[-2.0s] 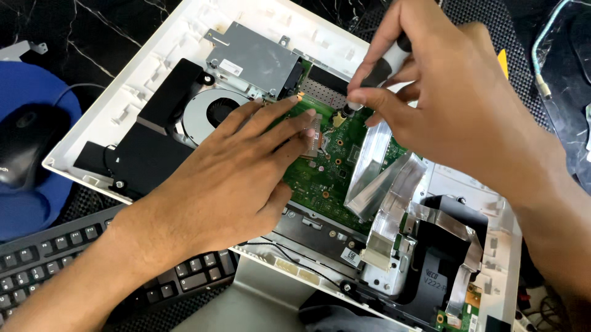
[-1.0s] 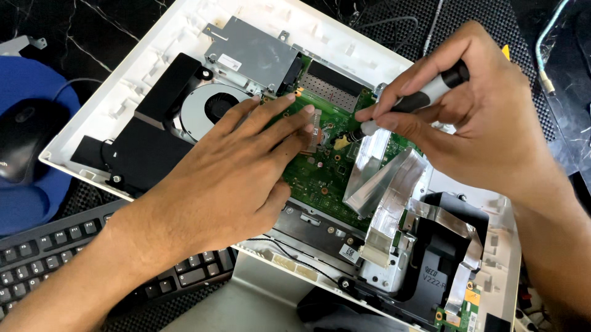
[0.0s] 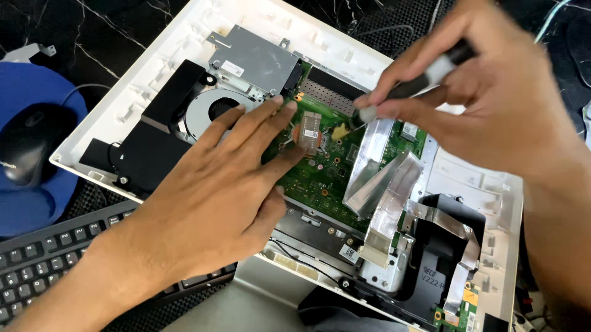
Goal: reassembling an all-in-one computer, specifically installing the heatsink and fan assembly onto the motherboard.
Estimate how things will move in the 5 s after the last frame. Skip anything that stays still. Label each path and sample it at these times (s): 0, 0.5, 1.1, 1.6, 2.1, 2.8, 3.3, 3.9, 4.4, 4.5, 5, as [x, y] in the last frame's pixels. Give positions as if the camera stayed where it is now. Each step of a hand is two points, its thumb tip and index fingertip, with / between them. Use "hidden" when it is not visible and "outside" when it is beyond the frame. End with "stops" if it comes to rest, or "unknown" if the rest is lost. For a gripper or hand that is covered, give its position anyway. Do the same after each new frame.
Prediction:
white all-in-one computer with open back: [323, 175] [326, 178] [327, 179] [326, 180] [325, 182] [322, 165] [325, 159] [321, 154] [321, 154] [321, 154] [322, 159]
black and gray screwdriver with yellow tip: [413, 86] [365, 63] [355, 65] [316, 52] [321, 55] outside outside stops
left hand: [281, 193]/[306, 146] [274, 195]/[301, 142] [272, 195]/[302, 142] [276, 196]/[303, 144] [280, 197]/[308, 146] [358, 268]/[368, 202] [413, 261]/[416, 202] [362, 254]/[363, 187] [196, 147]/[114, 75] [172, 139]/[77, 75] [113, 83]/[108, 127]
right hand: [378, 106]/[404, 76] [339, 82]/[373, 49] [335, 84]/[362, 55] [300, 74]/[298, 50] [301, 81]/[313, 55] outside outside outside [572, 207]/[568, 190] [571, 218]/[566, 202] [550, 227]/[482, 239]

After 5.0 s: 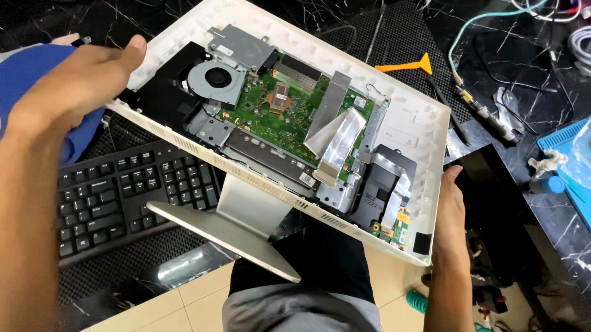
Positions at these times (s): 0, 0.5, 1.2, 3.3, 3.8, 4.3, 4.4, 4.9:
white all-in-one computer with open back: [291, 118] [293, 115] [305, 56] outside outside outside outside outside
left hand: [142, 37]/[130, 79] [133, 34]/[120, 60] outside/[148, 13] outside outside/[134, 14] [151, 94]/[183, 103] [147, 102]/[181, 115] [147, 127]/[188, 138]
right hand: [459, 161]/[420, 185] [446, 156]/[415, 155] [504, 84]/[462, 74] outside outside outside outside outside

